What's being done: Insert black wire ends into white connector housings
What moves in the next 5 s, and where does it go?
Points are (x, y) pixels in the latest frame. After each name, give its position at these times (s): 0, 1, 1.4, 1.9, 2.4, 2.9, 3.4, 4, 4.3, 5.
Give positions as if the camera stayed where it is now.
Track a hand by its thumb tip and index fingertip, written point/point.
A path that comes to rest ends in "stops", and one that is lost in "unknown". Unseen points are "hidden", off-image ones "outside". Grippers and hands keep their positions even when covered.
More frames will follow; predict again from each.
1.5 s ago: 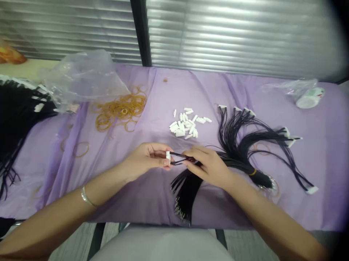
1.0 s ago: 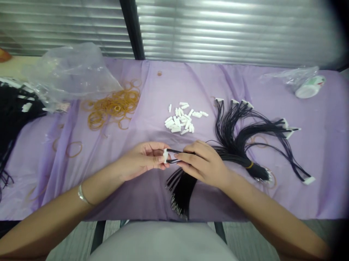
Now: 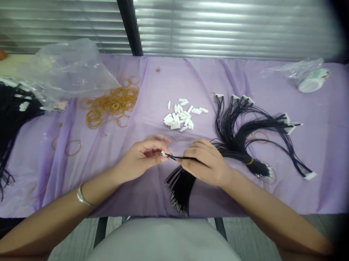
white connector housing with black wires: (164, 154) (166, 150) (164, 146) (160, 146) (163, 148) (164, 151) (165, 151) (170, 159) (167, 156) (168, 156)
black wire with metal tip: (182, 158) (181, 150) (181, 144) hidden hidden hidden hidden hidden hidden hidden
black wire with metal tip: hidden hidden hidden (175, 171) (180, 148) (179, 147) (180, 147) (183, 154) stops
left hand: (166, 160)/(170, 155) (167, 152)/(169, 148) (165, 150)/(169, 140) (162, 148)/(164, 142) (165, 151)/(167, 143) (167, 153)/(170, 148) (166, 155)/(169, 146) (169, 156)/(171, 152) (166, 153)/(170, 147) (167, 154)/(170, 148)
right hand: (182, 161)/(182, 164) (183, 154)/(185, 152) (184, 163)/(180, 161) (174, 171)/(175, 169) (180, 152)/(178, 154) (178, 148)/(176, 149) (176, 148)/(175, 148) (173, 152)/(171, 153) (177, 155)/(175, 155) (176, 155)/(173, 154)

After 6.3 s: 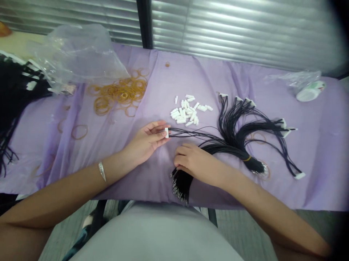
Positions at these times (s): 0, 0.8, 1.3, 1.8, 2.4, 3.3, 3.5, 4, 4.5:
white connector housing with black wires: (166, 133) (167, 144) (168, 146) (168, 146) (170, 133) (229, 92) stops
white connector housing: hidden hidden hidden hidden hidden hidden hidden (173, 139) (167, 134)
black wire with metal tip: (177, 168) (184, 148) (179, 150) (178, 147) (187, 135) hidden hidden hidden hidden
left hand: (168, 134)/(166, 123) (174, 148)/(176, 137) (174, 148)/(178, 137) (173, 149)/(177, 138) (170, 136)/(175, 128) (175, 175)/(186, 175) (177, 168)/(185, 169) (174, 144)/(171, 136) (171, 137)/(170, 136)
right hand: (177, 166)/(180, 168) (182, 150)/(182, 152) (180, 150)/(180, 152) (177, 149)/(176, 151) (187, 142)/(185, 127) (245, 110)/(253, 111) (210, 118)/(207, 111) (179, 143)/(176, 141) (182, 161)/(181, 162)

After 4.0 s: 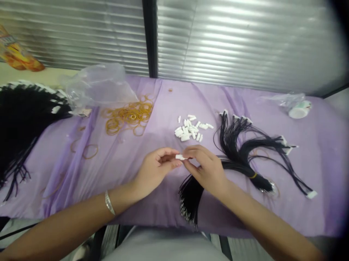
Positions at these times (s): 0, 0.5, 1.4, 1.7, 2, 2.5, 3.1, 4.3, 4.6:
white connector housing: (179, 157) (173, 152) (176, 155) (176, 154) (177, 155) (177, 157) stops
black wire with metal tip: hidden (187, 177) (189, 157) (189, 157) (190, 158) (191, 162) stops
left hand: (181, 161)/(177, 153) (178, 154)/(176, 153) (178, 156)/(180, 152) (178, 156)/(179, 152) (178, 157)/(179, 152) (181, 160)/(180, 156) (181, 160)/(181, 157) stops
right hand: (185, 160)/(183, 158) (188, 179)/(187, 180) (188, 160)/(185, 160) (191, 159)/(190, 161) (191, 161)/(190, 162) (191, 165)/(190, 166) (192, 163)/(191, 166) (191, 165)/(190, 167) (189, 164)/(187, 167)

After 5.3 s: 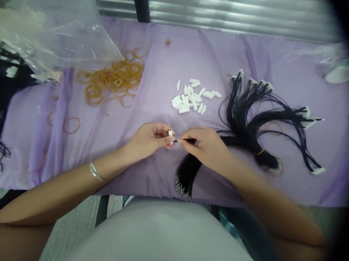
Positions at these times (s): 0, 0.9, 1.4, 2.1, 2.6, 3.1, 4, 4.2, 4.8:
white connector housing: (171, 136) (170, 136) (169, 133) (170, 136) (176, 124) (175, 135) (181, 146) stops
black wire with metal tip: (185, 141) (184, 143) (181, 139) (180, 143) (186, 134) (185, 138) (188, 151) stops
black wire with metal tip: hidden hidden hidden hidden (192, 156) (196, 144) (197, 144) (196, 147) (195, 144)
left hand: (176, 140)/(174, 137) (176, 140)/(175, 136) (173, 134)/(173, 131) (177, 144)/(177, 138) (185, 129)/(183, 125) (182, 136)/(178, 133) (187, 149)/(185, 147) (186, 148)/(184, 146) (185, 148)/(187, 147)
right hand: (182, 142)/(180, 145) (176, 142)/(174, 145) (174, 139)/(173, 140) (181, 173)/(179, 168) (186, 163)/(187, 163) (195, 146)/(192, 146) (196, 148)/(199, 151) (196, 149)/(198, 152) (196, 145)/(196, 147)

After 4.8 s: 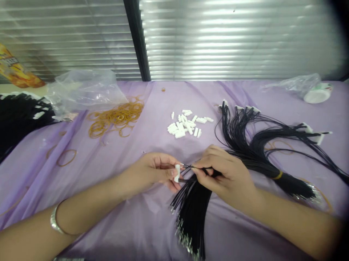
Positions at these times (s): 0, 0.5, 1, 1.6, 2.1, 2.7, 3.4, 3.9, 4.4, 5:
white connector housing: (177, 173) (178, 176) (177, 176) (176, 176) (176, 177) (175, 170) (175, 174) (171, 164) (170, 149) (172, 168)
black wire with metal tip: (185, 181) (186, 184) (185, 184) (184, 183) (184, 180) (185, 177) (184, 181) (184, 165) (183, 150) (183, 170)
black wire with metal tip: (194, 167) (193, 173) (192, 172) (191, 170) (192, 172) (189, 164) (185, 168) (184, 161) (184, 150) (185, 161)
black wire with metal tip: hidden hidden hidden hidden hidden hidden hidden hidden (191, 185) (189, 173)
left hand: (183, 174)/(186, 173) (184, 175)/(187, 177) (183, 175)/(186, 177) (185, 175)/(184, 180) (186, 177)/(184, 179) (181, 170)/(179, 168) (182, 174)/(180, 172) (176, 162)/(179, 159) (168, 150)/(172, 147) (178, 171)/(179, 175)
right hand: (196, 169)/(196, 171) (194, 176)/(194, 176) (192, 173)/(190, 174) (190, 172)/(187, 173) (188, 174)/(183, 176) (194, 165)/(185, 164) (190, 172)/(185, 172) (188, 195)/(176, 186) (190, 191)/(190, 191) (191, 175)/(191, 178)

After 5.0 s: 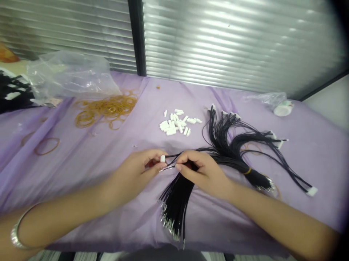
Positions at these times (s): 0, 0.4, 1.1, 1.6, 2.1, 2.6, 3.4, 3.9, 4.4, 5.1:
white connector housing: (162, 160) (164, 166) (164, 163) (165, 165) (165, 166) (165, 168) (164, 167) (163, 167) (164, 163) (168, 163)
left hand: (168, 163)/(168, 168) (170, 165)/(167, 159) (169, 165)/(166, 157) (169, 168)/(167, 160) (172, 170)/(169, 162) (171, 170)/(169, 164) (169, 170)/(168, 165) (168, 170)/(167, 164) (170, 166)/(166, 160) (169, 170)/(169, 159)
right hand: (179, 167)/(179, 170) (184, 168)/(185, 169) (186, 167)/(186, 169) (181, 170)/(178, 172) (179, 173)/(177, 175) (180, 173)/(180, 176) (176, 174)/(175, 174) (175, 172)/(175, 174) (174, 174)/(177, 172) (176, 172)/(175, 175)

